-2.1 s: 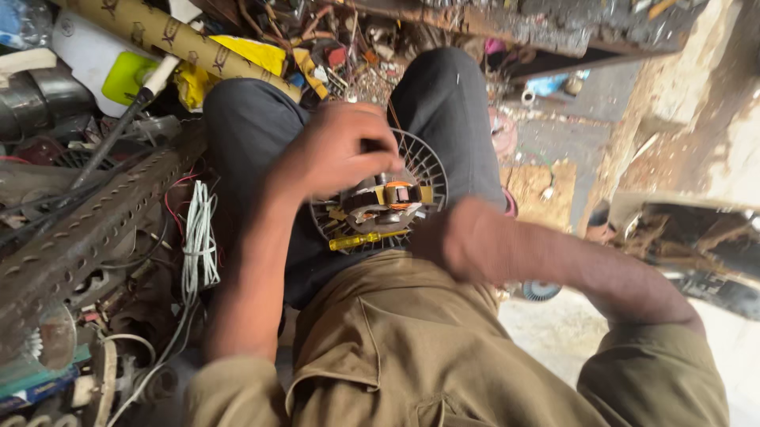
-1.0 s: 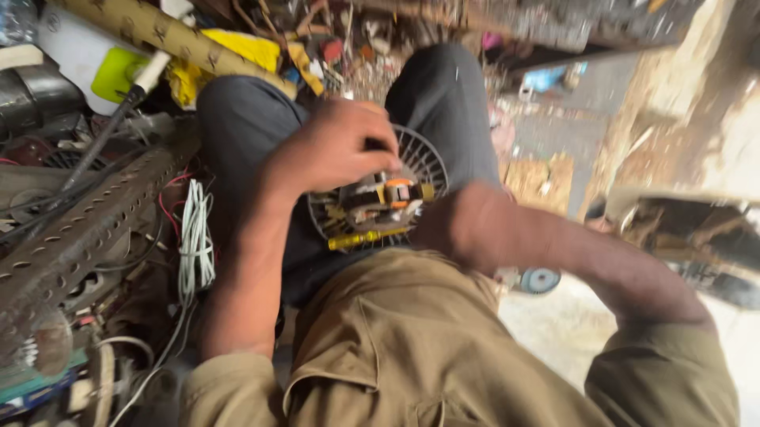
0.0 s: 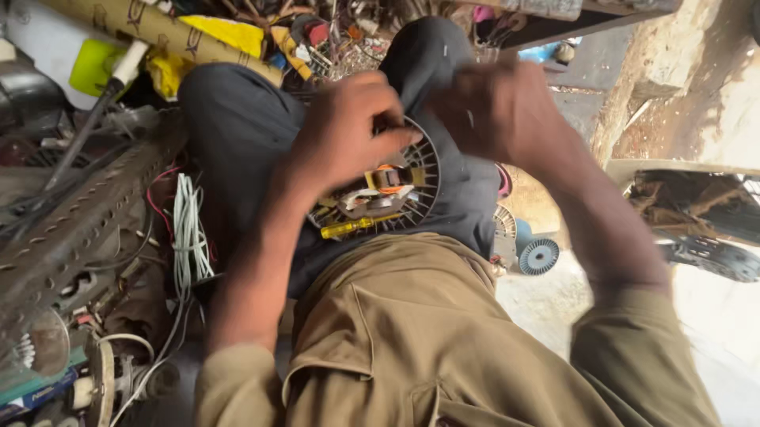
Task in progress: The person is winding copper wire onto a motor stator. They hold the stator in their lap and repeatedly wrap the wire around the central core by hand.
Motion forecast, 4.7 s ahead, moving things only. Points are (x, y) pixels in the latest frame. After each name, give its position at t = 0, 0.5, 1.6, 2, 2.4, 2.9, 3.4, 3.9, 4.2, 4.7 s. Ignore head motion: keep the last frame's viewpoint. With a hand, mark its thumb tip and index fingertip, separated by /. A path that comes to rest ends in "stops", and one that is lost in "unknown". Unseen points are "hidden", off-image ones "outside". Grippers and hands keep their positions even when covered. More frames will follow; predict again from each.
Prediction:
thin copper wire: (418, 125) hidden (402, 100) (390, 74) (404, 181) (412, 159) (424, 100) (393, 104) (384, 129) (403, 179)
left hand: (409, 141)/(390, 129) (385, 153)/(367, 148) (369, 162)/(360, 155) (385, 226)/(380, 219) (408, 136)/(406, 126) (413, 133)/(404, 118) (416, 134)/(401, 125) (371, 159)/(361, 158) (387, 194)/(381, 173) (415, 145)/(406, 135)
right hand: (437, 121)/(437, 115) (413, 110)/(414, 100) (409, 106)/(408, 98) (400, 161)/(396, 158) (424, 234)/(415, 224) (431, 178)/(412, 171) (434, 104)/(438, 102) (404, 115)/(401, 106) (428, 228)/(423, 220) (436, 223)/(426, 222)

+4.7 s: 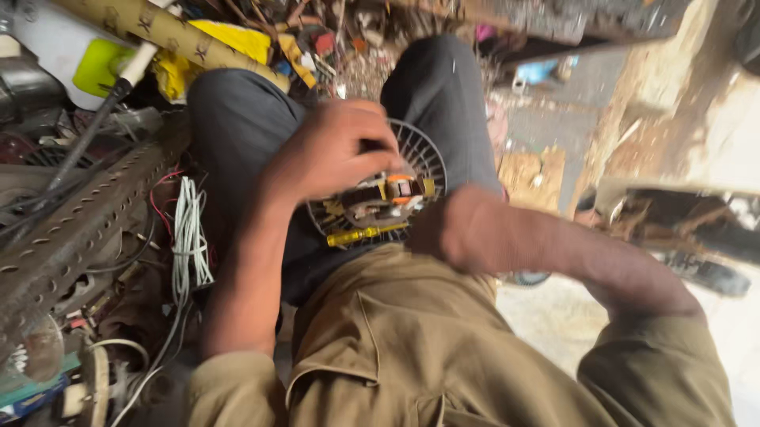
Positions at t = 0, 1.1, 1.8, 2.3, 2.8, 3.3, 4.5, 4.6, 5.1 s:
thin copper wire: (406, 190) (413, 98) (406, 208) (403, 208) (413, 99) (437, 136) (421, 170) (405, 210) (420, 109)
left hand: (422, 157)/(414, 146) (419, 151)/(411, 138) (397, 227)/(399, 218) (400, 137)/(388, 131) (416, 140)/(410, 126) (428, 154)/(413, 136) (429, 150)/(412, 130) (415, 153)/(410, 144) (426, 151)/(410, 127)
right hand: (438, 234)/(428, 233) (437, 195)/(418, 188) (426, 225)/(434, 218) (425, 239)/(425, 231) (437, 213)/(429, 210) (444, 151)/(439, 143) (430, 184)/(416, 181) (434, 257)/(425, 247) (442, 205)/(436, 203)

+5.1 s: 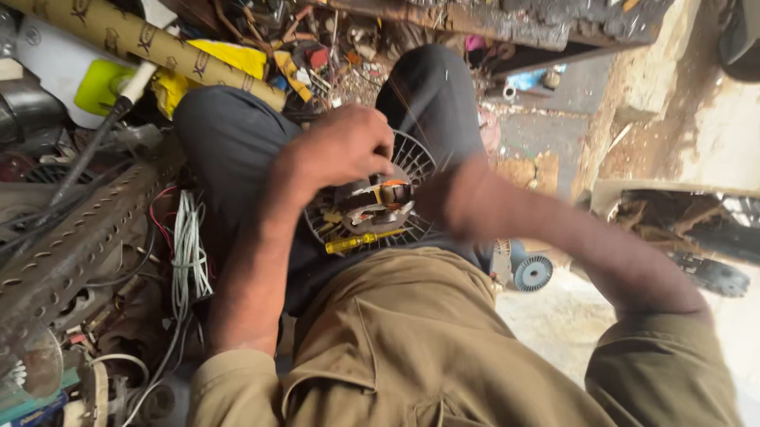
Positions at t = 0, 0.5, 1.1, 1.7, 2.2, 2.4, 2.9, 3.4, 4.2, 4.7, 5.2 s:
thin copper wire: (413, 119) (428, 127) (429, 142) (427, 155) (422, 121) (403, 212) (427, 164) (432, 106) (418, 204) (465, 110) (368, 97)
left hand: (420, 158)/(404, 135) (415, 159)/(401, 141) (427, 159)/(407, 139) (412, 164)/(388, 130) (404, 158)/(387, 153) (402, 163)/(396, 153) (412, 158)/(401, 143) (399, 161)/(385, 152) (403, 240)/(404, 225) (410, 170)/(380, 165) (302, 116)/(290, 127)
right hand: (439, 211)/(432, 209) (438, 128)/(442, 123) (434, 159)/(429, 152) (436, 158)/(432, 156) (428, 135)/(437, 130) (443, 258)/(438, 246) (431, 160)/(431, 159) (437, 115)/(440, 111) (436, 202)/(433, 195) (521, 48)/(520, 40) (400, 189)/(370, 193)

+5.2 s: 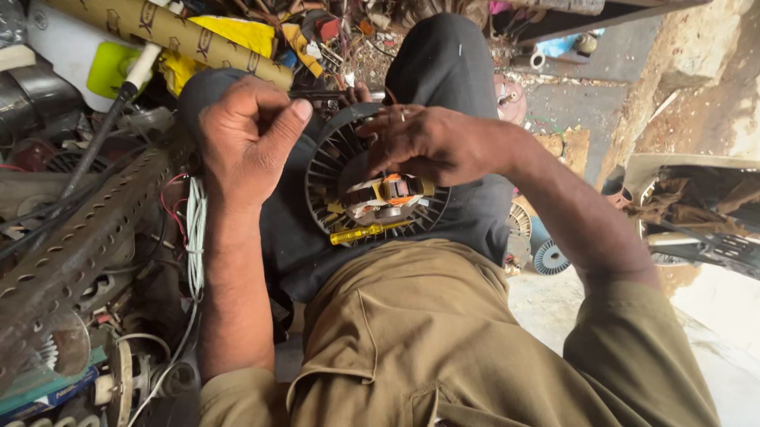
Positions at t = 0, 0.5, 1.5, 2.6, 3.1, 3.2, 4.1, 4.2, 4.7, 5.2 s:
thin copper wire: (374, 77) (398, 177) (422, 44) (419, 61) (433, 90) (419, 48) (412, 133) (401, 147) (404, 95) (432, 143)
left hand: (305, 100)/(293, 111) (393, 165)/(384, 155) (383, 214)/(375, 207) (383, 219)/(372, 223) (398, 231)/(392, 225) (382, 205)/(372, 211) (424, 137)/(407, 126) (406, 199)/(399, 188) (405, 146)/(396, 133) (425, 160)/(402, 139)
right hand: (410, 175)/(377, 180) (441, 237)/(423, 234) (402, 140)/(397, 131) (407, 163)/(395, 147) (419, 187)/(437, 175) (394, 142)/(392, 134) (444, 229)/(429, 223) (443, 260)/(419, 241) (443, 191)/(433, 186) (434, 168)/(440, 164)

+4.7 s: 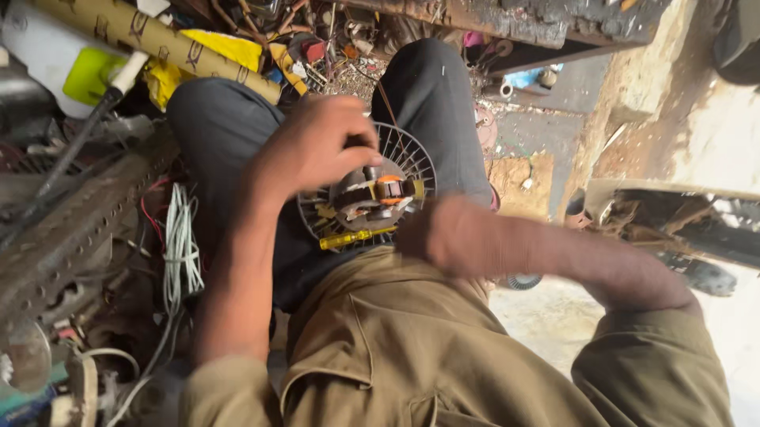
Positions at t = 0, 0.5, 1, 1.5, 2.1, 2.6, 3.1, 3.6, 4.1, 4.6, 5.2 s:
thin copper wire: (389, 113) (416, 157) (412, 113) (389, 116) (414, 51) (407, 112) (394, 211) (405, 176) (419, 127) (393, 119) (399, 123)
left hand: (392, 158)/(383, 145) (410, 172)/(389, 151) (402, 150)/(394, 137) (344, 176)/(336, 176) (370, 215)/(359, 210) (370, 229)/(372, 220) (402, 149)/(392, 138) (413, 151)/(399, 132) (414, 148)/(395, 140) (366, 169)/(354, 161) (382, 155)/(372, 148)
right hand: (425, 204)/(416, 199) (418, 181)/(424, 177) (415, 139)/(417, 131) (399, 120)/(396, 116) (393, 129)/(390, 122) (408, 207)/(414, 202) (420, 236)/(414, 231) (431, 184)/(425, 180) (425, 147)/(435, 143) (400, 127)/(402, 123) (405, 134)/(411, 129)

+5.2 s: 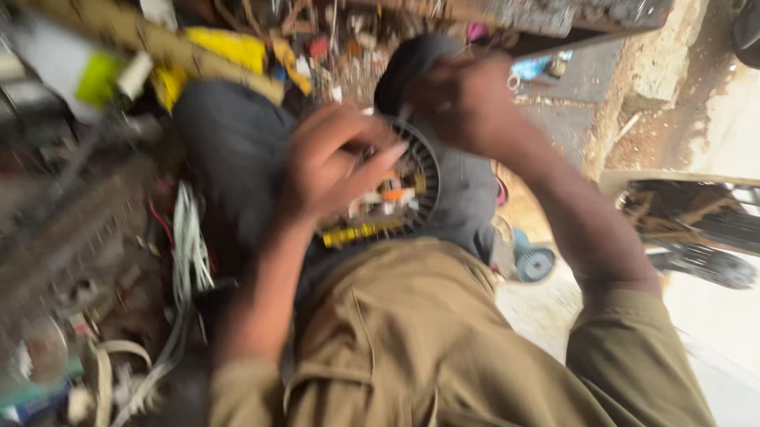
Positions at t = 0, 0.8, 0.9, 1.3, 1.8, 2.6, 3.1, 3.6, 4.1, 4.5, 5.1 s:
thin copper wire: (401, 119) (402, 204) (422, 82) (398, 99) (420, 151) (420, 93) (390, 163) (400, 200) (408, 170) (403, 34) (406, 44)
left hand: (383, 151)/(373, 145) (385, 142)/(376, 136) (361, 225)/(371, 207) (407, 151)/(395, 136) (408, 150)/(396, 134) (384, 237)/(381, 224) (396, 198)/(391, 183) (409, 157)/(400, 148) (414, 159)/(395, 143) (357, 190)/(349, 183) (374, 212)/(362, 209)
right hand: (407, 129)/(414, 124) (438, 240)/(425, 226) (422, 200)/(426, 193) (427, 219)/(419, 211) (442, 169)/(416, 159) (408, 178)/(416, 178) (419, 217)/(429, 208) (426, 224)/(424, 221) (425, 189)/(418, 186) (386, 134)/(387, 123) (386, 145)/(385, 136)

